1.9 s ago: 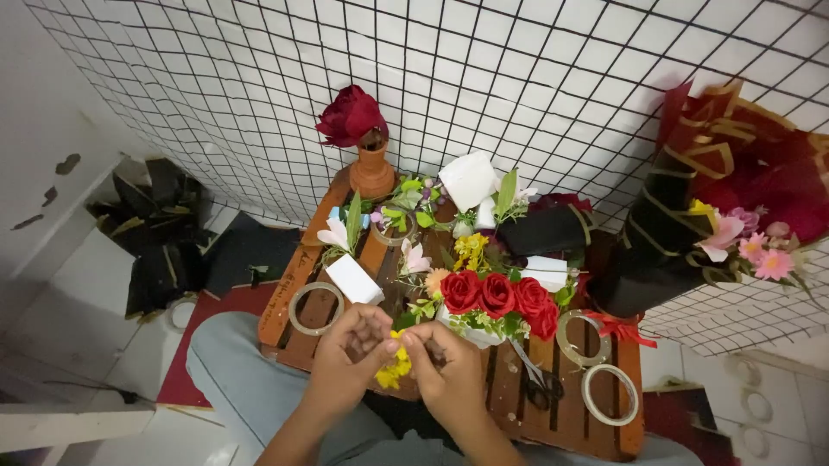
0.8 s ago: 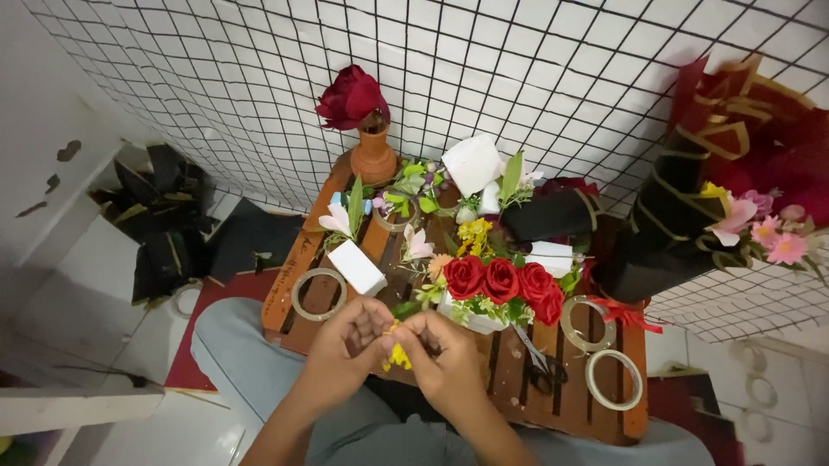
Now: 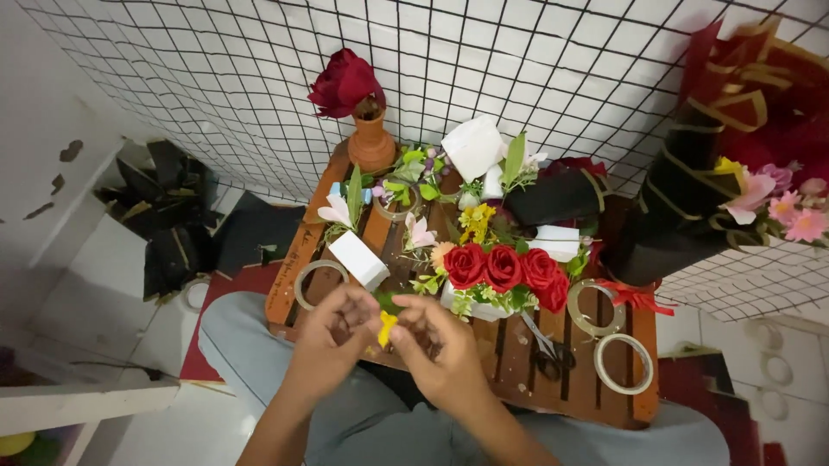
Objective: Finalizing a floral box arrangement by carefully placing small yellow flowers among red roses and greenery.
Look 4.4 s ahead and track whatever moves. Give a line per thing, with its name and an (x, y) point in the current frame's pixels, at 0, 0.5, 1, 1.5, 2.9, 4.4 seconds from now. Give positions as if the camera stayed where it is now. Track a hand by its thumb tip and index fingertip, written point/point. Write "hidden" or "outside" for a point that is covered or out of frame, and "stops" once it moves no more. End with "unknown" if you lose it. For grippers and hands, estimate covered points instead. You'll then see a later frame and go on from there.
yellow flower sprig with green leaves: (386, 326) (385, 321) (381, 329) (377, 336) (397, 311) (381, 302)
right hand: (392, 331)/(391, 301) (393, 326)/(391, 334) (382, 328)/(386, 342) (379, 330)/(381, 335) (405, 311)/(406, 325) (391, 325)/(384, 302)

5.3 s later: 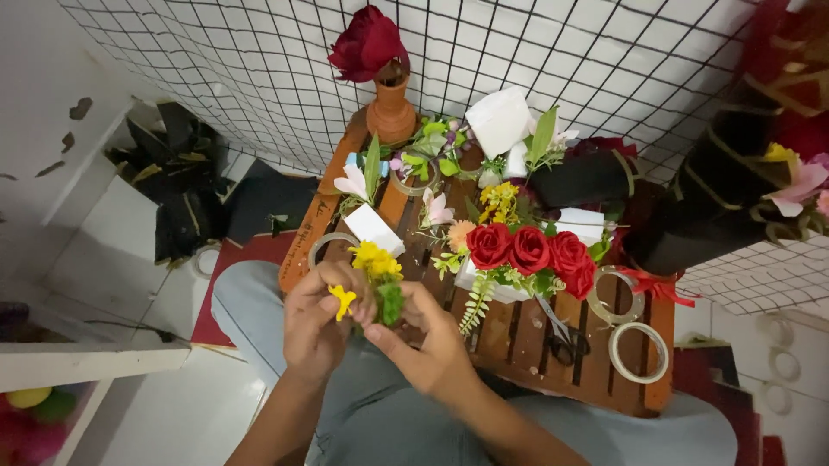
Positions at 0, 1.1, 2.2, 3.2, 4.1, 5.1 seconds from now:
yellow flower sprig with green leaves: (373, 280) (386, 261) (386, 275) (371, 290) (379, 299) (382, 301)
left hand: (338, 294)/(349, 306) (392, 290)/(386, 271) (387, 285)/(380, 290) (401, 295)/(399, 264) (406, 295)/(405, 268) (413, 298)/(405, 272)
right hand: (368, 329)/(373, 301) (387, 321)/(394, 299) (414, 296)/(414, 295) (413, 296)/(413, 293) (428, 289)/(414, 295) (422, 296)/(418, 284)

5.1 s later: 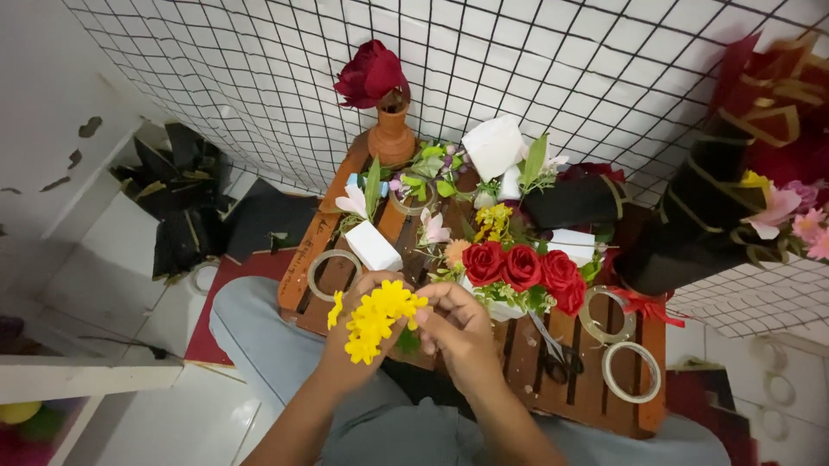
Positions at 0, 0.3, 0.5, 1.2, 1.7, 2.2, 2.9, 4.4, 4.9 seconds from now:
yellow flower sprig with green leaves: (380, 316) (377, 311) (378, 316) (379, 306) (378, 313) (380, 316) (380, 310) (383, 318) (381, 292)
left hand: (409, 312)/(402, 287) (403, 307)/(402, 283) (408, 310)/(399, 286) (412, 309)/(407, 287) (407, 312)/(400, 287) (412, 318)/(404, 286) (407, 312)/(400, 283) (406, 330)/(414, 302) (343, 314)/(349, 248)
right hand: (418, 310)/(414, 300) (425, 305)/(418, 282) (418, 309)/(414, 288) (409, 311)/(413, 279) (415, 309)/(413, 307) (423, 309)/(418, 308) (417, 317)/(416, 300) (411, 316)/(410, 309) (410, 313)/(409, 316)

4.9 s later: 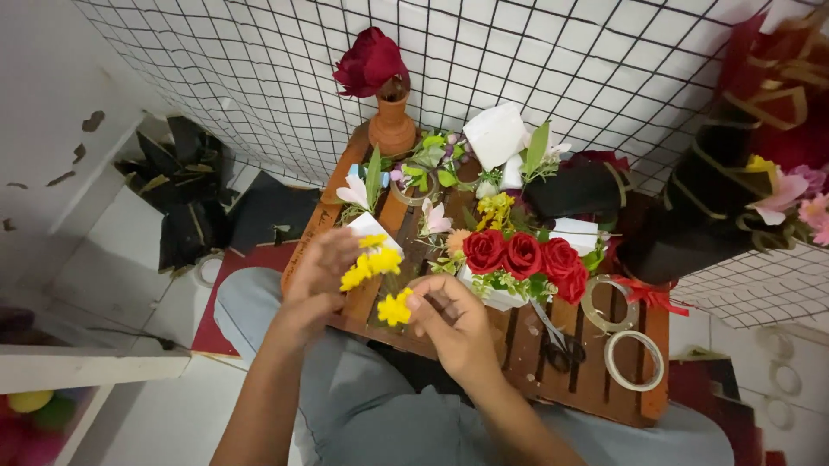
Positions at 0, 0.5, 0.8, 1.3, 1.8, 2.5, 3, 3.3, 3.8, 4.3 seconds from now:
yellow flower sprig with green leaves: (382, 278) (385, 278) (389, 279) (396, 278) stops
left hand: (345, 300)/(350, 235) (403, 301)/(398, 297) (393, 293)/(393, 303) (396, 295)/(398, 304) (393, 294)/(398, 304) (395, 299)/(395, 308) (400, 295)/(396, 309) (397, 295)/(396, 308) (394, 298)/(394, 309) (393, 300)/(389, 315)

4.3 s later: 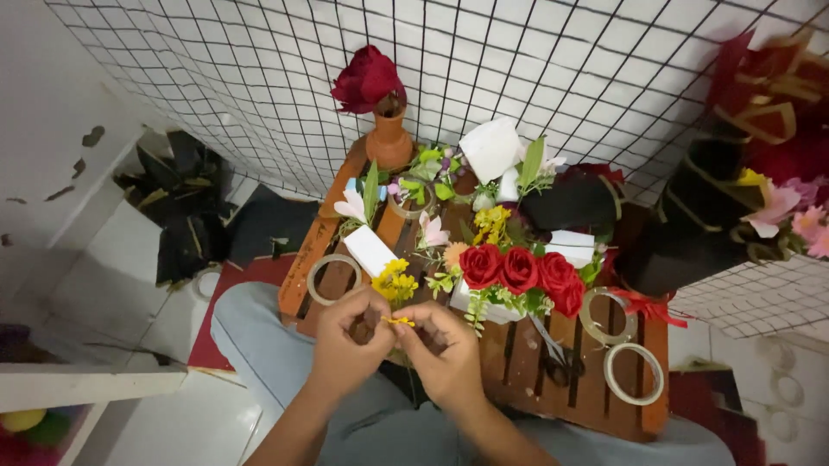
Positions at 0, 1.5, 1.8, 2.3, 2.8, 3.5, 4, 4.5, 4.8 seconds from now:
left hand: (388, 317)/(385, 332) (392, 304)/(394, 325) (400, 308)/(398, 321) (411, 311)/(397, 325) (392, 300)/(400, 317) (395, 310)/(399, 295) (380, 307)/(387, 293) (400, 310)/(404, 298) (394, 312)/(397, 298)
right hand: (397, 325)/(393, 320) (416, 312)/(411, 313) (415, 316)/(410, 307) (417, 315)/(411, 307) (413, 315)/(408, 309) (409, 318)/(400, 319) (446, 309)/(437, 296) (427, 305)/(436, 299) (439, 287)/(432, 310)

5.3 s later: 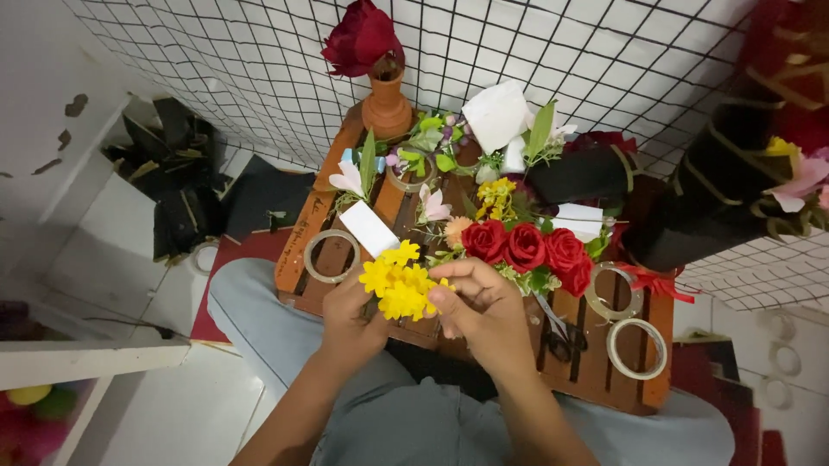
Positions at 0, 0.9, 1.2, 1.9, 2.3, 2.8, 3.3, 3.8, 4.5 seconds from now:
yellow flower sprig with green leaves: (402, 285) (413, 301) (413, 313) (407, 309) (409, 306) (409, 311) (415, 311) (404, 302) (404, 299)
left hand: (401, 295)/(402, 278) (413, 305)/(414, 293) (417, 307)/(413, 302) (403, 302)/(386, 288) (411, 305)/(406, 284) (416, 306)/(411, 293) (418, 334)/(423, 290) (400, 299)/(399, 303) (392, 297)/(396, 298)
right hand: (431, 289)/(432, 274) (456, 285)/(441, 276) (436, 310)/(429, 279) (432, 298)/(431, 303) (444, 283)/(432, 287) (434, 300)/(423, 288) (432, 289)/(423, 293) (415, 295)/(406, 297) (421, 289)/(411, 297)

